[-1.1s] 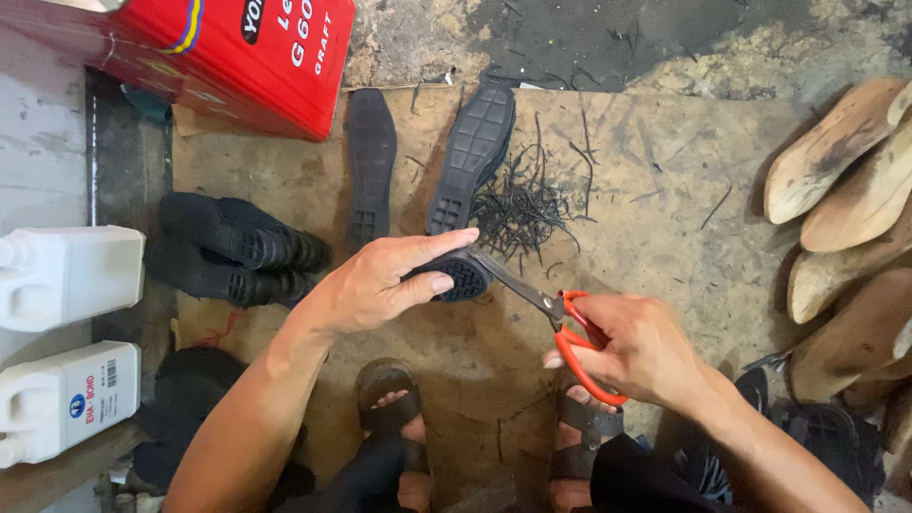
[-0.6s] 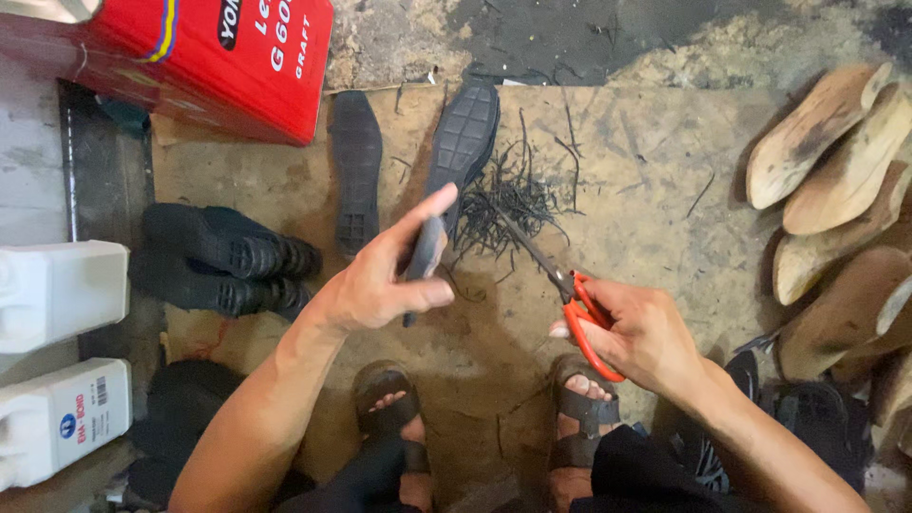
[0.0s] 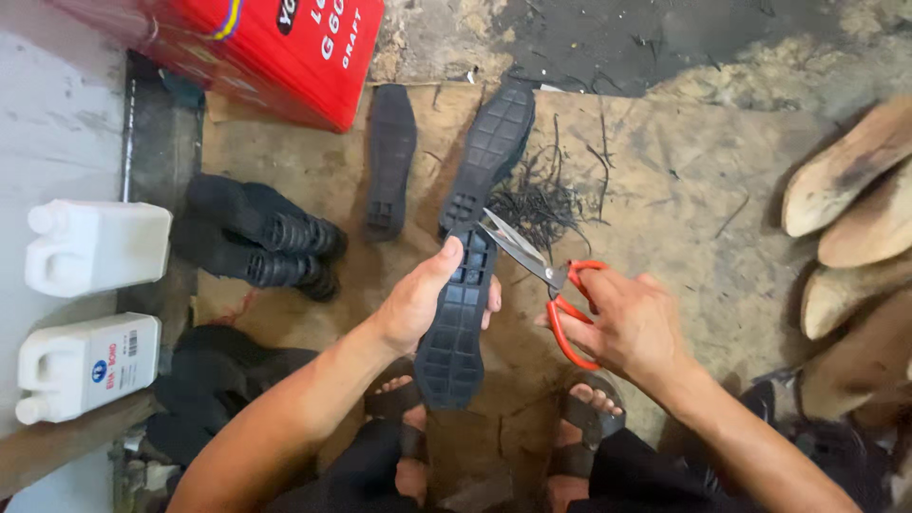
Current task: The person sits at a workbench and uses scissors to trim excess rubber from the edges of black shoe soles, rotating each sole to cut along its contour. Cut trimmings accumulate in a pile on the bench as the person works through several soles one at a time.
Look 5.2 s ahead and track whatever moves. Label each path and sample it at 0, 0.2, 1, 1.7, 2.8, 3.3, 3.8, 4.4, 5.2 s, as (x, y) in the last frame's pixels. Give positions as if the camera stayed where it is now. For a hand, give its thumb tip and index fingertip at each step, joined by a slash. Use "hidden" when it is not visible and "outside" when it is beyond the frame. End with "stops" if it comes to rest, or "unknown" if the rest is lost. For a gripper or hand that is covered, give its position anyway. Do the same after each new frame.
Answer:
orange-handled scissors: (556, 281) (551, 297) (562, 275) (565, 287) (572, 295) (562, 300) (553, 321) (547, 319) (542, 324)
black rubber shoe sole: (457, 316) (436, 351) (388, 158) (381, 162) stops
black rubber shoe sole: (487, 148) (487, 148) (487, 148) (487, 148) (445, 209) (466, 227) (408, 194) (434, 210) (426, 224)
left hand: (445, 237)/(488, 277) (444, 256)/(491, 275) (389, 223)/(361, 199) (410, 212)/(377, 188) (452, 234)/(466, 218) (466, 254)/(483, 234) (437, 261)/(444, 231) (440, 259)/(456, 236) (451, 254)/(461, 239)
right hand: (549, 323)/(579, 286) (550, 333)/(577, 312) (549, 307)/(588, 305) (555, 317)/(585, 300) (551, 331)/(574, 304) (540, 345)/(570, 312) (544, 369)/(586, 351) (536, 365)/(573, 347) (529, 364)/(557, 351)

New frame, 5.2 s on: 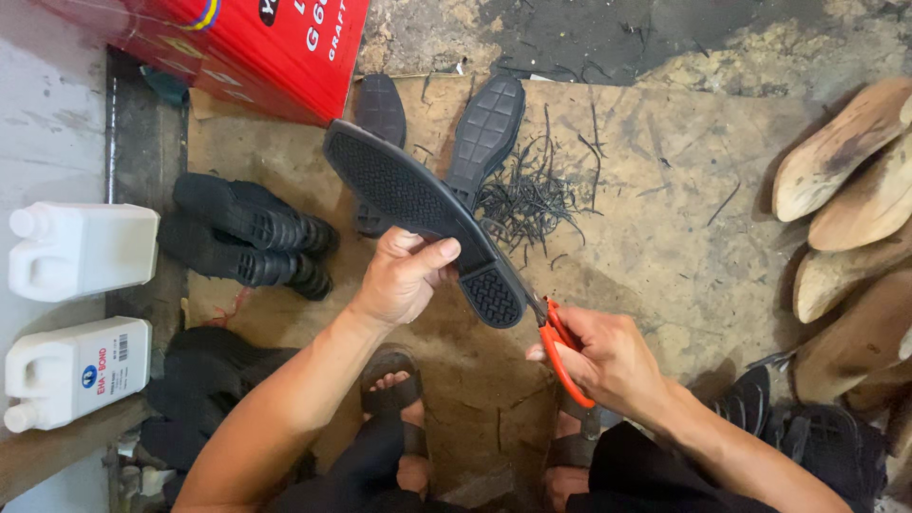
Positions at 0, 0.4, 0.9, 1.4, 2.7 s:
orange-handled scissors: (543, 313) (541, 306) (548, 303) (551, 309) (558, 294)
black rubber shoe sole: (425, 214) (453, 235) (470, 254) (476, 244) (484, 269)
left hand: (451, 244)/(460, 229) (472, 266)/(482, 249) (483, 283)/(495, 271) (455, 241)/(466, 214) (465, 270)/(481, 242)
right hand: (532, 353)/(559, 340) (535, 352)/(545, 314) (543, 338)/(560, 326) (538, 342)/(553, 327) (548, 335)/(576, 327)

